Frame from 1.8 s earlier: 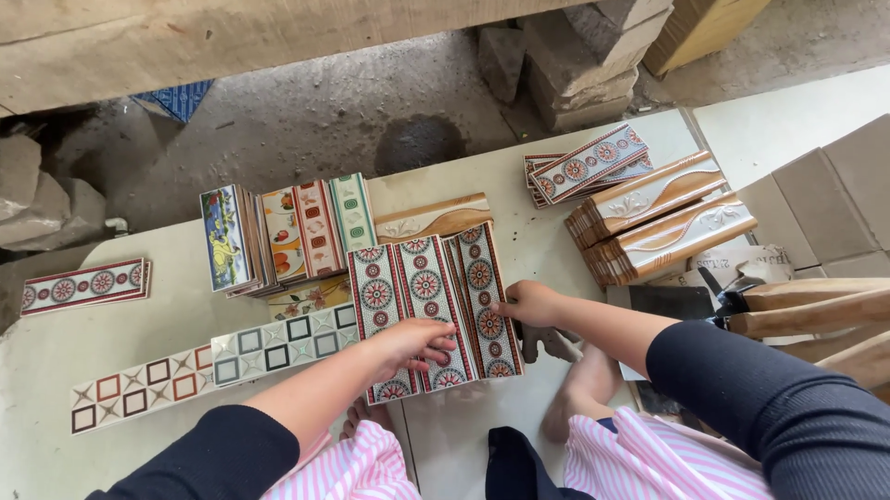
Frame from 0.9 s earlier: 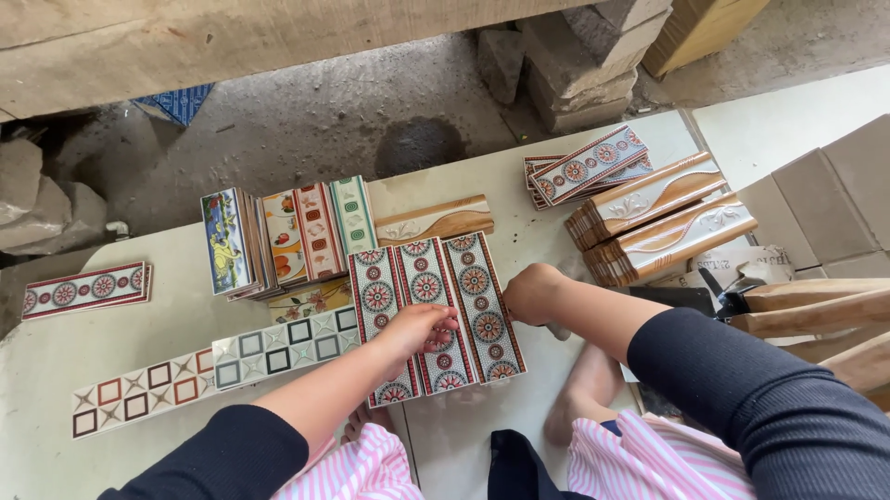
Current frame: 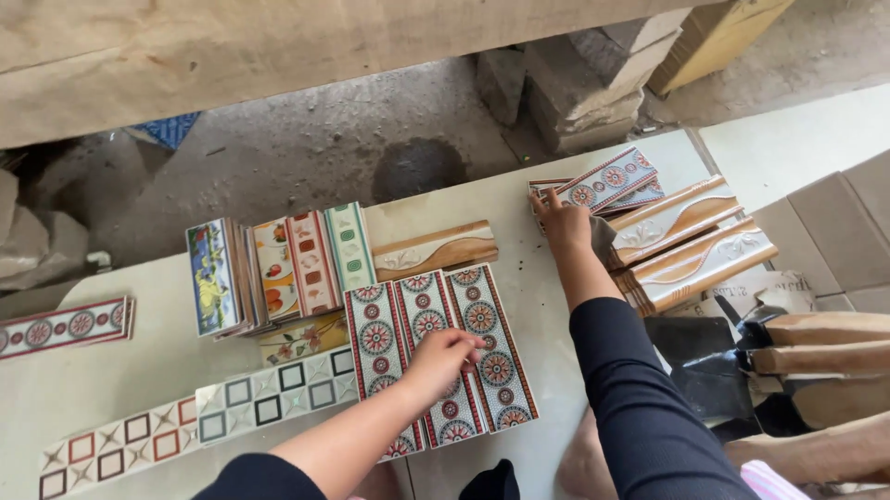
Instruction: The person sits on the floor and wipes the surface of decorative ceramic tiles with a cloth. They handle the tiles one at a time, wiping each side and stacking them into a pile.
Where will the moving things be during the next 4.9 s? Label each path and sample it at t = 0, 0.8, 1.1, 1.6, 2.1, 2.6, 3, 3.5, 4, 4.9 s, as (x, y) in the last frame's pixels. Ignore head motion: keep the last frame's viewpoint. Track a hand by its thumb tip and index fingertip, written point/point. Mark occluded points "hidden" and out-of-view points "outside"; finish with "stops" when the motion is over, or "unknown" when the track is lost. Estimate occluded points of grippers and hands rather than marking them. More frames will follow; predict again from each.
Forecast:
grey cloth: (601, 239) (549, 237) (545, 262) (489, 328) (461, 366) (447, 378) (410, 366) (392, 370) (402, 351) (435, 315)
orange medallion border tile: (601, 185) (575, 194) (536, 276) outside outside outside (480, 480) (461, 454) (459, 454) (482, 376)
left hand: (471, 342)/(482, 343) (472, 319)/(485, 318) (529, 356)/(501, 275) (509, 387)/(529, 354) (495, 480)/(501, 416) (491, 425)/(476, 414) (474, 394)/(474, 354) (449, 367)/(442, 334) (439, 357)/(444, 316) (448, 361)/(462, 321)
right hand: (570, 226)/(535, 197) (550, 227)/(588, 163) (581, 213)/(596, 151) (537, 251)/(542, 163) (486, 312)/(460, 233) (457, 339)/(446, 260) (439, 356)/(434, 270) (428, 360)/(415, 272) (420, 347)/(418, 261) (470, 289)/(480, 251)

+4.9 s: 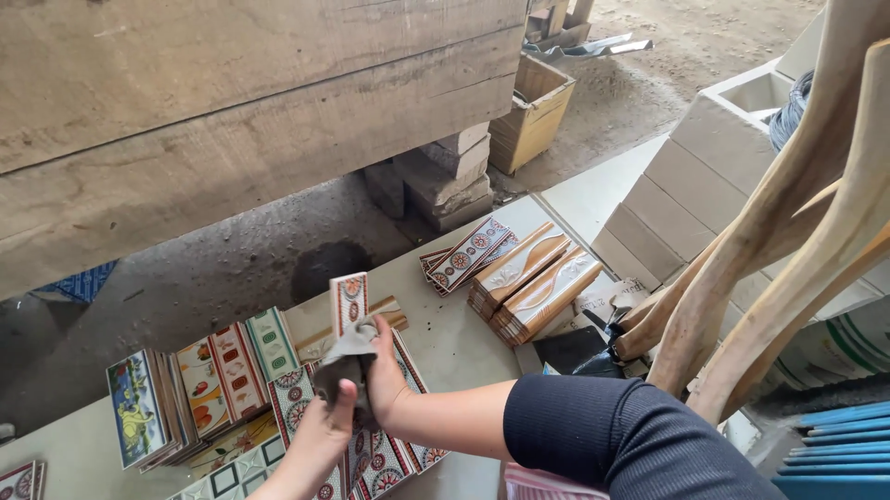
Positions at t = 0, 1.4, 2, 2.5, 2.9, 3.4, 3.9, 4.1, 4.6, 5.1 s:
grey cloth: (348, 367) (394, 333) (360, 400) (416, 354) (414, 333) (419, 290) (402, 291) (362, 401) (411, 287) (382, 327)
orange medallion border tile: (355, 368) (377, 389) (376, 361) (392, 404) (393, 398) (398, 390) (361, 365) (361, 360) (404, 389) (364, 370)
left hand: (347, 382)/(368, 364) (323, 386)/(398, 405) (322, 384)/(391, 381) (356, 417)/(407, 418) (357, 423)/(406, 422) (360, 417)/(405, 413) (311, 371)/(381, 373) (303, 370)/(335, 384) (334, 393)/(421, 414) (313, 378)/(385, 379)
right hand: (370, 337)/(376, 309) (375, 305)/(378, 277) (342, 363)/(322, 312) (387, 305)/(411, 318) (395, 277)/(432, 297) (420, 242)/(429, 272) (389, 300)/(413, 291) (346, 419)/(360, 397) (395, 303)/(414, 291) (372, 346)/(386, 330)

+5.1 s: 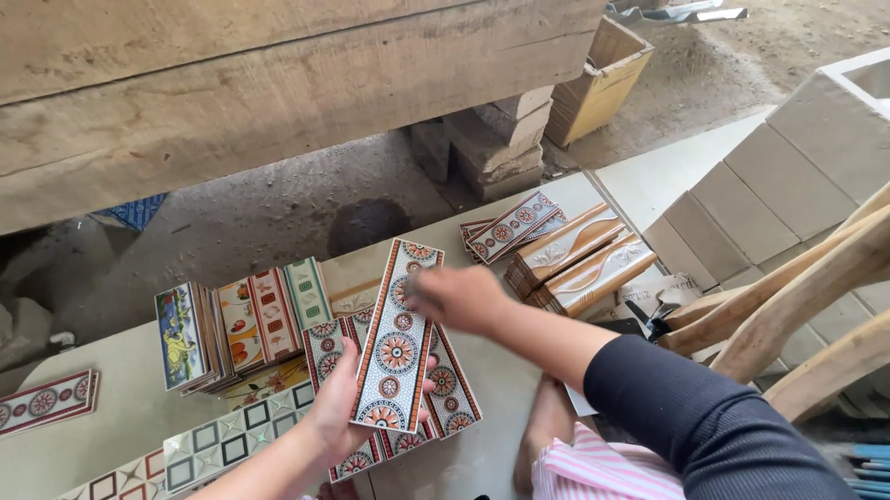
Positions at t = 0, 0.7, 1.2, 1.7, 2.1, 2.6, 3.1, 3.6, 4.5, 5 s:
grey cloth: (420, 293) (452, 263) (415, 351) (392, 406) (431, 297) (429, 292) (394, 383) (381, 396) (414, 353) (388, 451)
orange medallion border tile: (399, 335) (428, 356) (416, 354) (421, 357) (422, 360) (409, 348) (417, 343) (419, 349) (417, 358) (414, 346)
left hand: (349, 336)/(418, 346) (385, 352)/(445, 378) (380, 353)/(432, 374) (382, 353)/(420, 371) (384, 351)/(443, 376) (372, 345)/(425, 356) (378, 346)/(414, 376) (379, 349)/(407, 378) (383, 353)/(435, 373) (382, 354)/(431, 376)
right hand: (408, 311)/(423, 297) (432, 278)/(452, 274) (403, 357)/(421, 339) (388, 454)/(395, 434) (417, 313)/(431, 306) (417, 310)/(436, 283) (393, 433)/(401, 418) (371, 445)/(382, 433) (412, 361)/(430, 353) (384, 482)/(401, 473)

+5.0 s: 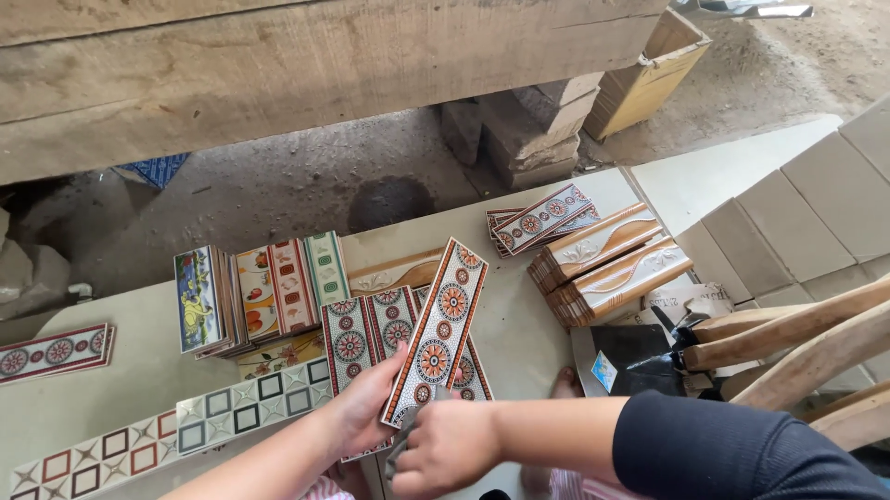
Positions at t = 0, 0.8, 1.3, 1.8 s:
grey cloth: (406, 442) (410, 406) (480, 295) (445, 307)
orange medallion border tile: (439, 336) (432, 343) (433, 356) (441, 355)
right hand: (400, 473)/(418, 466) (404, 423)/(401, 403) (477, 307)/(471, 293) (448, 326)/(451, 318)

